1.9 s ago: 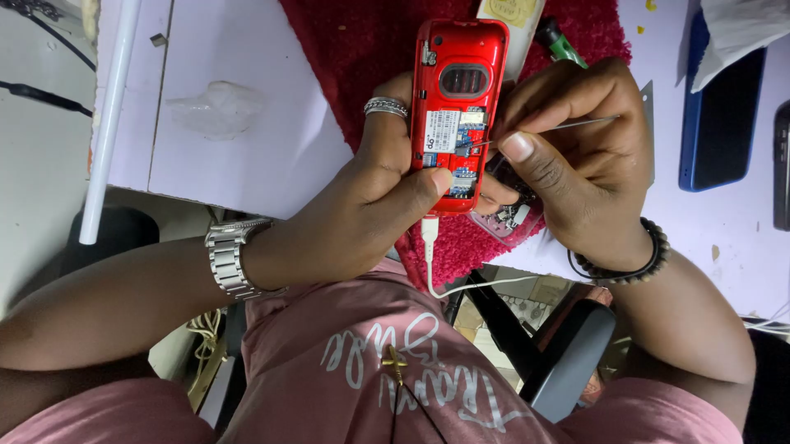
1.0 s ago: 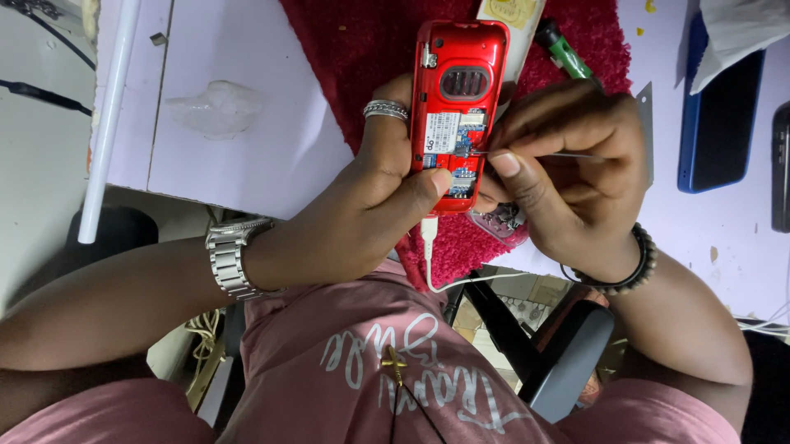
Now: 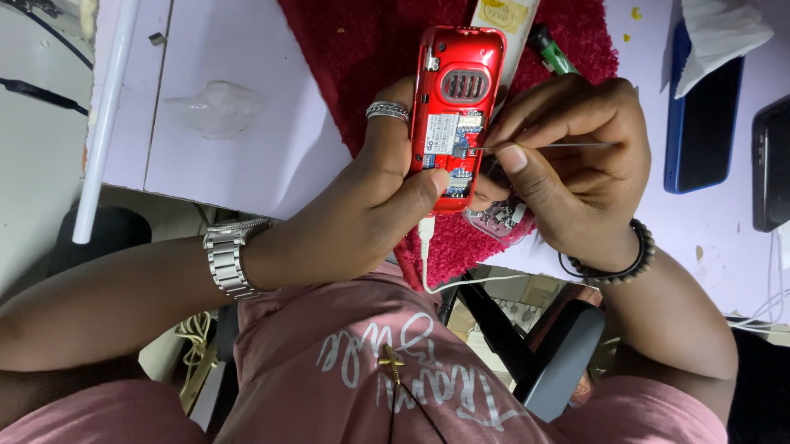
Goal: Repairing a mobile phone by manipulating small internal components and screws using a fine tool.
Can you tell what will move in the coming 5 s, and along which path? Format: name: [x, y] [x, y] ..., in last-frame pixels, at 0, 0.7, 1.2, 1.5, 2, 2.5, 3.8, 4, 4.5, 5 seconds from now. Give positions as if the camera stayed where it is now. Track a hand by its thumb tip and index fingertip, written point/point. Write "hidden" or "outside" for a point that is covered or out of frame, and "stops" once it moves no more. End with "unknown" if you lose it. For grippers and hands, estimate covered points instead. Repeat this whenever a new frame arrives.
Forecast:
red mobile phone: [454, 121] [454, 119] [453, 118] [451, 117] [452, 118] [450, 118] [472, 124] [471, 127] [478, 133] [468, 139]
thin metal pin tool: [546, 146] [542, 148] [532, 159] [474, 150] [474, 152] [463, 161] [519, 230] [528, 240] [492, 254] [471, 246]
white charging cable: [431, 291] [431, 290] [432, 289] [436, 291] [436, 292] [436, 298] [415, 284] [413, 291] [403, 291] [410, 318]
white printed label sticker: [439, 133] [439, 133] [439, 133] [438, 130] [440, 130] [438, 129] [458, 144] [457, 145] [466, 150] [460, 147]
left hand: [447, 168]/[460, 97] [445, 168]/[456, 115] [444, 165]/[457, 104] [443, 167]/[453, 97] [444, 168]/[449, 125] [445, 170]/[458, 103] [452, 194]/[471, 82] [472, 198]/[478, 114] [457, 204]/[473, 64] [444, 212]/[479, 80]
right hand: [510, 150]/[531, 137] [506, 149]/[508, 149] [497, 156]/[491, 163] [498, 156]/[496, 155] [496, 157]/[489, 156] [477, 191]/[500, 199] [537, 156]/[522, 149] [482, 150]/[488, 150] [475, 174]/[472, 158] [474, 162]/[475, 169]

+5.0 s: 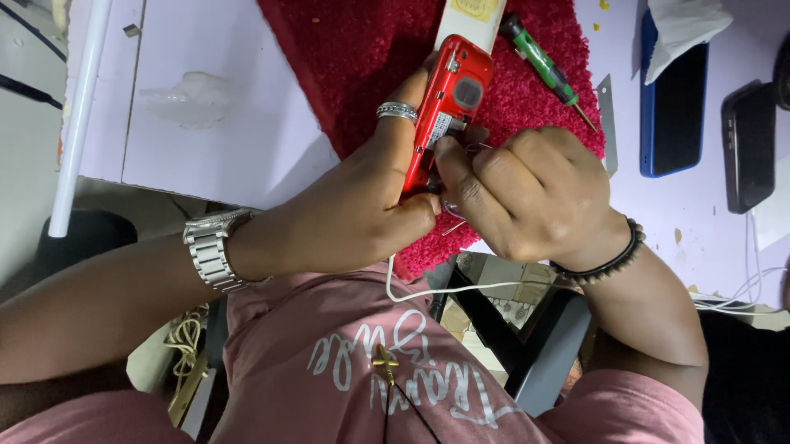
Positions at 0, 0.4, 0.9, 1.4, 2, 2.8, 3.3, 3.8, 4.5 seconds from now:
red mobile phone: [447, 121] [453, 121] [457, 123] [470, 124] [444, 103] [457, 116] stops
thin metal pin tool: [454, 227] [462, 221] [485, 214] [501, 216] [508, 210] [441, 144] [450, 139] [519, 132] [555, 126]
white charging cable: [396, 300] [388, 290] [381, 281] [438, 262] [384, 276] [387, 270] [388, 280] [395, 293] [392, 286]
left hand: [427, 195]/[455, 62] [419, 206]/[440, 69] [416, 202]/[460, 78] [416, 203]/[458, 105] [421, 183]/[444, 107] [416, 194]/[432, 154] [429, 198]/[456, 121] [424, 193]/[457, 114] [424, 197]/[474, 103]
right hand: [454, 143]/[456, 151] [452, 156]/[457, 147] [456, 160]/[465, 148] [459, 157]/[469, 148] [434, 161]/[446, 119] [449, 145]/[464, 141] [464, 143]/[470, 134] [470, 135]/[476, 133] [483, 133]/[489, 124]

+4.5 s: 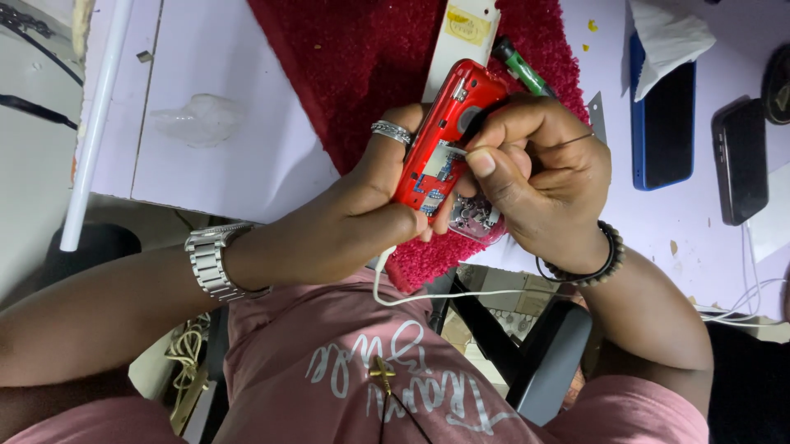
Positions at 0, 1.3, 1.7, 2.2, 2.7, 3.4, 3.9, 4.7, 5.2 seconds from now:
red mobile phone: [449, 138] [367, 121] [359, 125] [354, 123] [428, 175] [434, 155] [435, 168] [433, 182] [432, 178]
thin metal pin tool: [543, 148] hidden [384, 228] [352, 267] hidden hidden [451, 267] [440, 294] [482, 288]
white charging cable: [388, 303] [387, 216] [413, 224] [452, 235] [498, 249] hidden hidden hidden hidden
white printed label sticker: [442, 159] [352, 112] [346, 124] [336, 118] [424, 169] [422, 179] [420, 185] [419, 200] [423, 214]
left hand: [419, 217]/[465, 126] [355, 130]/[385, 106] [352, 143]/[377, 123] [343, 139]/[377, 109] [435, 188]/[431, 161] [430, 197]/[435, 150] [419, 202]/[441, 155] [402, 208]/[443, 161] [378, 189]/[420, 167]
right hand: [474, 155]/[481, 146] [362, 225]/[408, 226] [379, 206]/[414, 227] [355, 231]/[383, 252] [438, 197]/[471, 160] [422, 192]/[433, 173] [438, 204]/[446, 185] [423, 226]/[434, 210] [460, 225]/[454, 214]

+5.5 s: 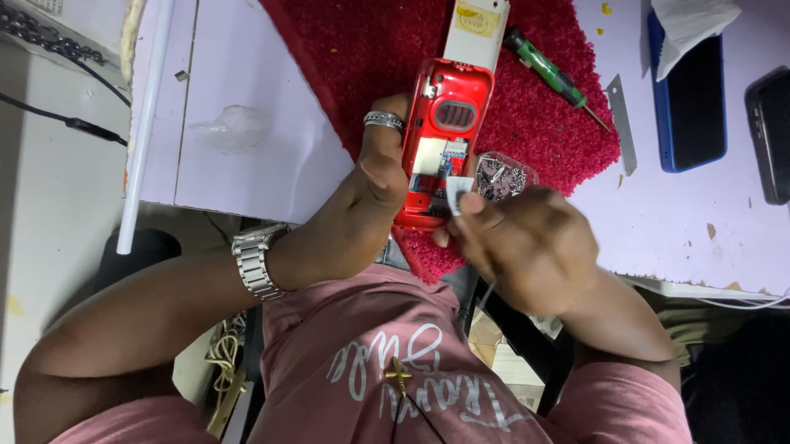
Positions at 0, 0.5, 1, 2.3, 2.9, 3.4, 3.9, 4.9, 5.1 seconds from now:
red mobile phone: [442, 144] [451, 154] [457, 158] stops
thin metal pin tool: [486, 294] [463, 293] [464, 289] [463, 294] [461, 293] [461, 293] [460, 292] [452, 283] [453, 283]
white printed label sticker: [459, 192] [446, 177] stops
left hand: [397, 143]/[443, 135] [394, 195]/[454, 143] [409, 209]/[457, 149] [404, 210]/[459, 147] [401, 213]/[461, 144] [405, 217]/[464, 143] [404, 217]/[464, 142] stops
right hand: [461, 228]/[464, 197] [444, 215]/[454, 190] [444, 220]/[453, 188] [459, 219]/[461, 192] [452, 214]/[457, 192] [451, 214]/[459, 192] [449, 216]/[454, 193] [449, 210]/[449, 187] [445, 219]/[449, 188]

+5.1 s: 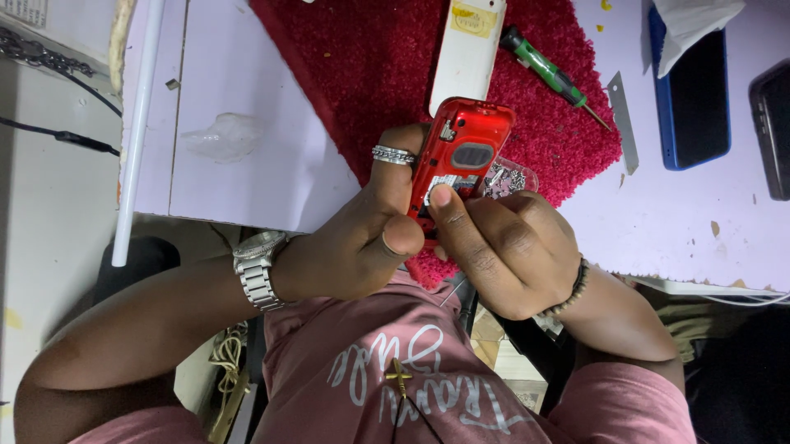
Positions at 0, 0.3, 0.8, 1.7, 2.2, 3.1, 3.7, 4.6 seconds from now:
red mobile phone: [457, 168] [456, 166] [453, 160] [451, 165] [440, 158] [429, 145] [422, 136] [425, 134]
thin metal pin tool: [452, 291] [448, 287] [442, 275] [443, 283] [444, 288] [507, 166] [532, 156] [440, 157]
white printed label sticker: [439, 186] [439, 184] [438, 179] [433, 183] [430, 168] [416, 146] [413, 143] [421, 148]
left hand: [396, 229]/[465, 144] [399, 225]/[462, 146] [424, 199]/[451, 162] [399, 199]/[455, 137] [395, 176]/[445, 148] [429, 162]/[436, 119] [427, 157]/[428, 118] [423, 182]/[441, 117]
right hand: [443, 225]/[446, 195] [441, 219]/[444, 192] [433, 216]/[433, 204] [410, 234]/[430, 227] [423, 211]/[430, 173] [501, 243]/[498, 201] [512, 187]/[491, 148] [448, 205]/[456, 190]

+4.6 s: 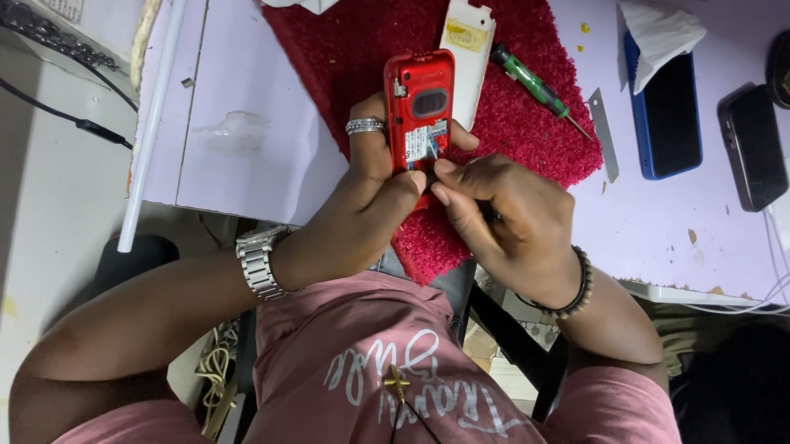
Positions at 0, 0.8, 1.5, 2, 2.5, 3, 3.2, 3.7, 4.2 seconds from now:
red mobile phone: [420, 131] [423, 131] [407, 126] [400, 121] [435, 148] [445, 153] stops
thin metal pin tool: [433, 154] [440, 153] [447, 152] [466, 155] [487, 158] [471, 155] stops
white printed label sticker: [416, 143] [418, 143] [400, 131] [392, 135] [423, 159] [434, 166] stops
left hand: [417, 174]/[434, 115] [414, 174]/[440, 114] [405, 156]/[418, 109] [347, 133]/[413, 90] [392, 175]/[438, 121] [407, 196]/[448, 119] [408, 198]/[452, 125] [407, 192]/[451, 151] [412, 193]/[445, 159]
right hand: [441, 198]/[448, 184] [431, 188]/[438, 183] [452, 188]/[461, 178] [500, 185]/[503, 151] [463, 176]/[462, 161] [434, 181]/[446, 166] stops

